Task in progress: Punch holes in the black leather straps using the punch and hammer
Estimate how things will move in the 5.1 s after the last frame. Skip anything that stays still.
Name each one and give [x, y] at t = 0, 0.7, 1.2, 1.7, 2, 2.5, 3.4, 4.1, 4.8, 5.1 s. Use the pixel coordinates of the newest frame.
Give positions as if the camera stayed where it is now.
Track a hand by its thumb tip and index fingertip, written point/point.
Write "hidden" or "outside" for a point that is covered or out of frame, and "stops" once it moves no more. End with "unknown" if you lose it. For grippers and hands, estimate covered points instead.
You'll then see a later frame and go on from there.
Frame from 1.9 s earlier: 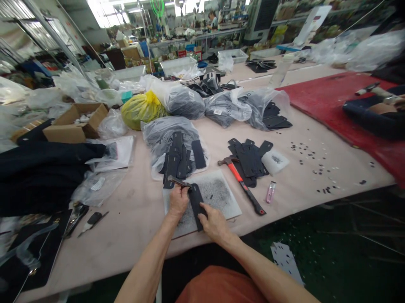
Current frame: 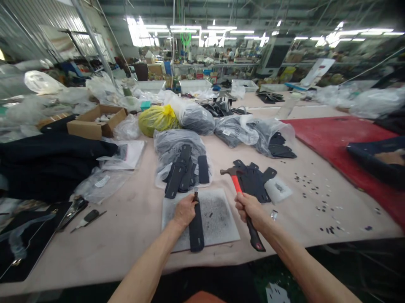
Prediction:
claw hammer with red and black handle: [243, 203] [233, 202] [240, 194] [238, 199] stops
metal hole punch: [196, 197] [196, 196] [194, 196] [193, 196] [181, 187] [185, 198] [189, 199] [185, 194] stops
left hand: [194, 201]/[197, 200] [194, 201]/[196, 200] [194, 201]/[196, 199] [194, 200]/[197, 199] [185, 190]/[186, 190] [189, 204]/[193, 201] [189, 206]/[192, 205] [191, 201]/[194, 199] [193, 197]/[195, 195] [193, 197]/[196, 196]
right hand: [239, 191]/[238, 199] [234, 201]/[241, 208] [235, 194]/[239, 203] [201, 220]/[200, 206] [195, 229]/[196, 211] [200, 207]/[198, 201] [199, 207]/[197, 209] [196, 227]/[195, 210] [198, 222]/[197, 206] [198, 222]/[197, 206]

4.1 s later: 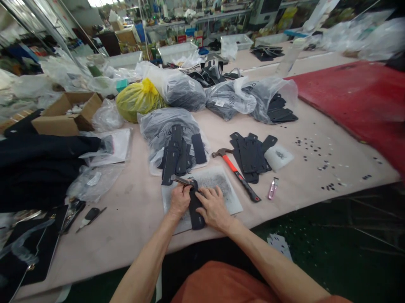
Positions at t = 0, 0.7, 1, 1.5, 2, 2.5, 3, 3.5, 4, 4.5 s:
metal hole punch: [182, 180] [184, 180] [184, 179] [182, 176] [184, 177] [189, 177] [191, 180] [192, 177] [191, 176] [191, 180]
right hand: [198, 209]/[194, 194] [199, 205]/[196, 189] [199, 204]/[196, 189] [199, 205]/[196, 189] [199, 205]/[196, 189] [212, 190]/[211, 179] [232, 178]/[233, 178] [234, 181]/[241, 185] [235, 184]/[241, 188] [238, 175]/[241, 183]

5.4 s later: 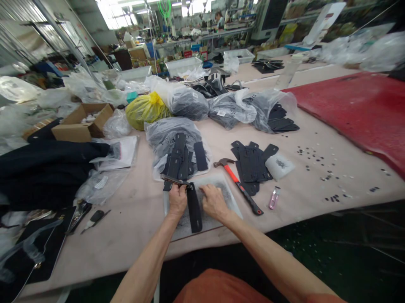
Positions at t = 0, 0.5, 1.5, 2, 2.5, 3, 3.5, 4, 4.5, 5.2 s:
claw hammer with red and black handle: [239, 185] [239, 185] [239, 185] [239, 185] [239, 185] [239, 185] [236, 188] [241, 169] [222, 188] [240, 182]
metal hole punch: [175, 180] [172, 183] [178, 184] [183, 189] [187, 188] [189, 189] [191, 191] [191, 188] [193, 188] [190, 191]
black leather strap: [194, 208] [195, 209] [191, 182] stops
left hand: [183, 184]/[185, 185] [180, 187]/[182, 186] [185, 189]/[188, 187] [188, 192]/[192, 189] stops
right hand: [205, 196]/[200, 189] [197, 196]/[194, 185] [196, 200]/[193, 190] [197, 199]/[195, 186] [198, 199]/[195, 186] [202, 196]/[200, 184] [232, 187]/[233, 184] [230, 174]/[234, 180] [222, 185]/[230, 192] [235, 175]/[235, 182]

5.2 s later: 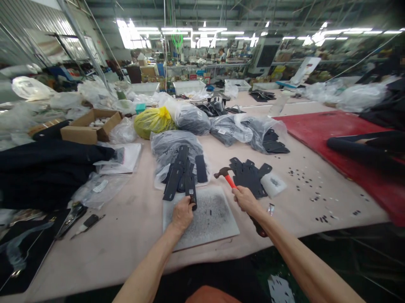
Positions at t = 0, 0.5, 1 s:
metal hole punch: [190, 200] [188, 196] [179, 197]
right hand: [234, 188]/[233, 194] [197, 208]/[194, 201] [198, 202]/[196, 193]

